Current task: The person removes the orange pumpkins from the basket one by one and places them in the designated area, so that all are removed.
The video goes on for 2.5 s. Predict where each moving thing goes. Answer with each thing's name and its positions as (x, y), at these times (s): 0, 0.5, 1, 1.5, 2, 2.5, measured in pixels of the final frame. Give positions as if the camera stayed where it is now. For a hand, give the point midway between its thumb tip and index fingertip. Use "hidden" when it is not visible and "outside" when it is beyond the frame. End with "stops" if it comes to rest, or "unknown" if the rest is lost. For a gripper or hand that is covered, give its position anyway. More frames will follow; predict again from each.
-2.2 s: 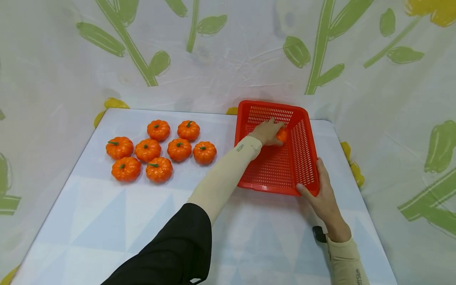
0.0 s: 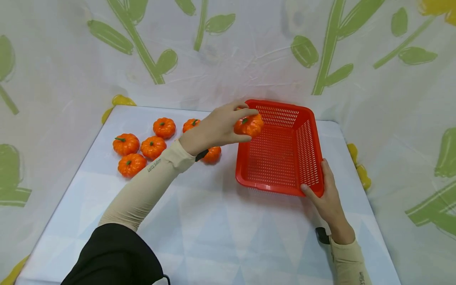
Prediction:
small orange pumpkin: (250, 125) (208, 144) (195, 161) (194, 168) stops
left hand: (253, 127) (210, 146) (197, 163) (196, 170) stops

